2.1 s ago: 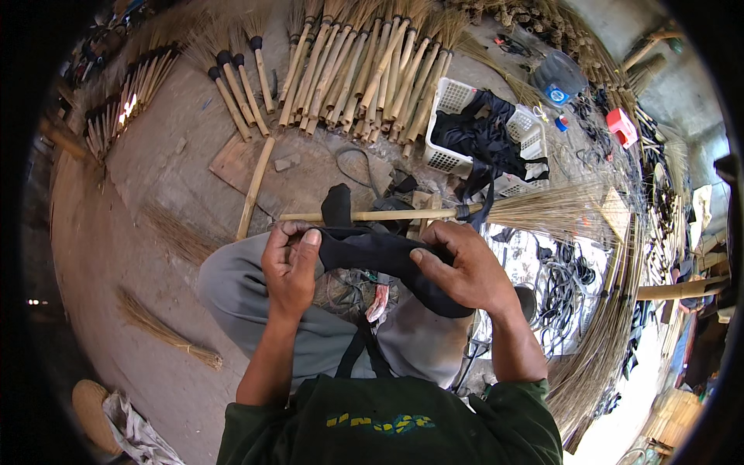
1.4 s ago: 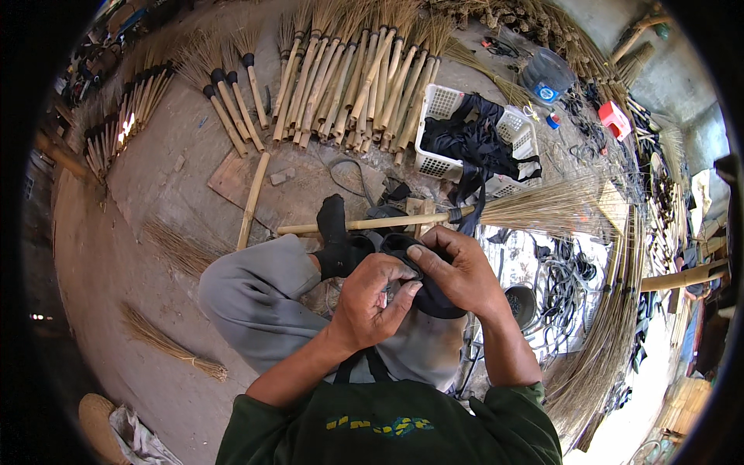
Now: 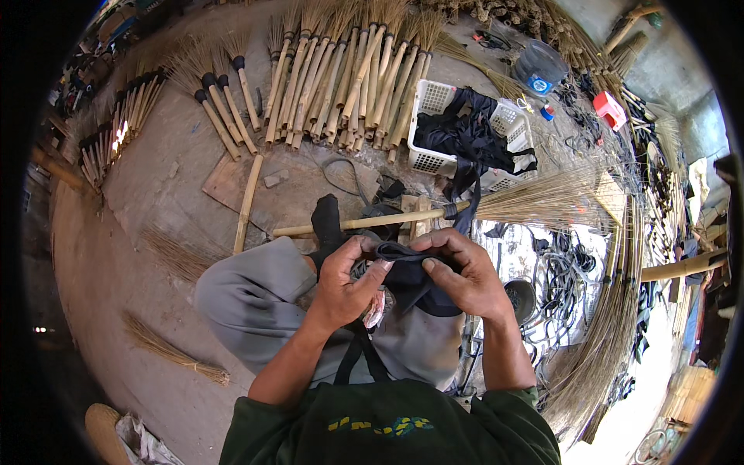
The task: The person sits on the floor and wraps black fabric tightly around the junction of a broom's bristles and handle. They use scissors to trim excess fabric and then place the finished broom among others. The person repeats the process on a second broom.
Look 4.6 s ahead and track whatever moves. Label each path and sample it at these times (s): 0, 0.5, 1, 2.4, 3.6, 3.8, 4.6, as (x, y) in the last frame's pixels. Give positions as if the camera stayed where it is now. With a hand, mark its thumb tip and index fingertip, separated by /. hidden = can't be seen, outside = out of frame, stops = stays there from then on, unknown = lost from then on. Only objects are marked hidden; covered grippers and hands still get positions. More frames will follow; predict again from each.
long black fabric strip: (407, 274) (402, 277) (399, 278) (400, 275) (432, 245) (435, 244) (413, 250)
left hand: (387, 264)/(382, 254) (383, 265)/(378, 258) (383, 270)/(375, 262) (373, 260)/(367, 248) (417, 263)/(416, 244) (426, 268)/(426, 241) (392, 242)/(390, 231)
right hand: (427, 265)/(417, 246) (424, 274)/(402, 253) (426, 280)/(399, 261) (425, 272)/(427, 254) (431, 208)/(427, 215) (436, 223)/(432, 215) (431, 250)/(431, 237)

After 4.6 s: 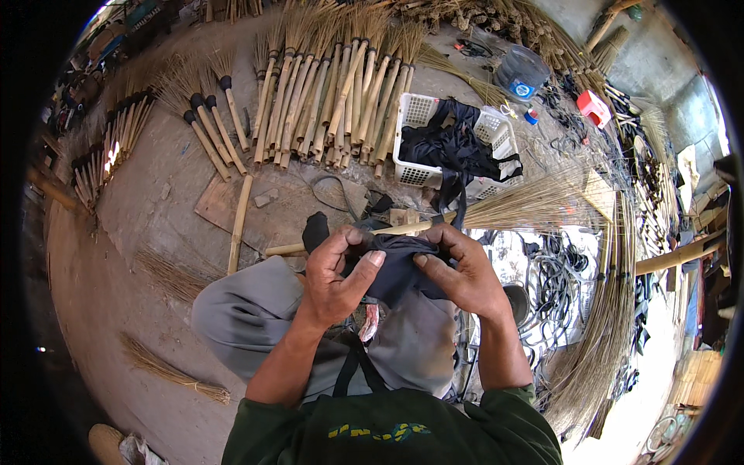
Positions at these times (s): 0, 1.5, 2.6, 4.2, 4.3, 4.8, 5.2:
long black fabric strip: (399, 264) (368, 269) (380, 267) (375, 268) (375, 268) (365, 265) (347, 255)
left hand: (378, 258)/(375, 247) (334, 269)/(333, 263) (366, 275)/(361, 268) (351, 271)/(348, 261) (355, 274)/(353, 262) (339, 267)/(332, 256) (320, 253)/(316, 243)
right hand: (417, 263)/(417, 250) (418, 262)/(424, 261) (408, 261)/(407, 259) (407, 274)/(402, 256) (407, 275)/(402, 256) (406, 272)/(405, 259) (391, 257)/(393, 250)

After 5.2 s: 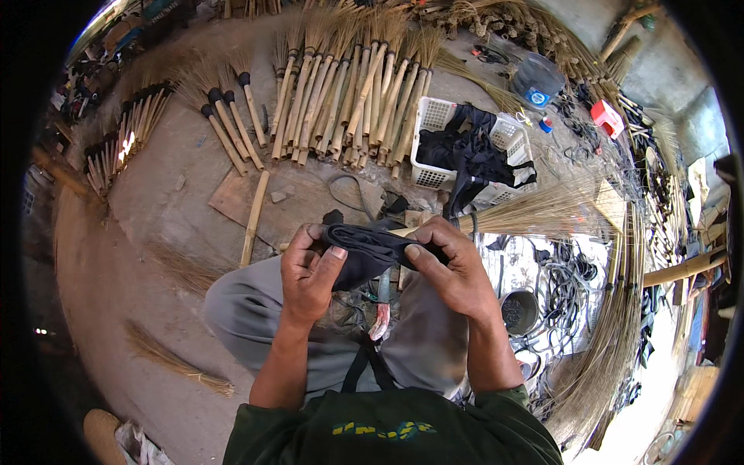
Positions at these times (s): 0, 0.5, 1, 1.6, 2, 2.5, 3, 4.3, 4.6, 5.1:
long black fabric strip: (367, 250) (353, 263) (342, 265) (313, 274) (310, 306) (300, 308) (320, 324) (318, 317) stops
left hand: (341, 247)/(337, 237) (325, 251)/(324, 243) (315, 255)/(314, 246) (283, 274)/(278, 262) (290, 303)/(284, 293) (277, 304)/(275, 291) (300, 320)/(302, 303) (300, 313)/(302, 300) (300, 313)/(305, 298) (304, 313)/(309, 299)
right hand: (410, 254)/(412, 247) (389, 273)/(396, 271) (382, 276)/(388, 263) (398, 271)/(393, 257) (354, 301)/(345, 274) (350, 296)/(350, 286) (343, 313)/(339, 298) (342, 305)/(342, 293) (346, 301)/(348, 288) (344, 307)/(342, 292)

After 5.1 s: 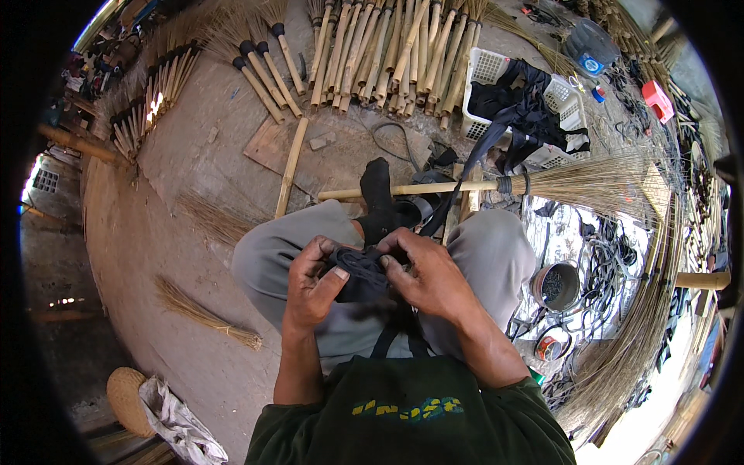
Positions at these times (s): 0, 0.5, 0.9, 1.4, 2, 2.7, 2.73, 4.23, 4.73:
long black fabric strip: (362, 273) (364, 272) (364, 272) (364, 274) (361, 269) (452, 252) (452, 253) (463, 242) (468, 238)
left hand: (342, 270)/(349, 255) (345, 271)/(349, 256) (346, 272)/(350, 256) (345, 273)/(349, 258) (337, 262)/(339, 250) (423, 230)/(423, 221) (426, 230)/(425, 222) (435, 206)/(436, 203) (434, 212)/(432, 209)
right hand: (387, 264)/(386, 248) (391, 265)/(391, 246) (390, 264)/(387, 241) (389, 267)/(383, 243) (390, 264)/(394, 241) (507, 277)/(515, 267) (506, 278)/(514, 270) (496, 290)/(509, 279) (530, 245)/(534, 233)

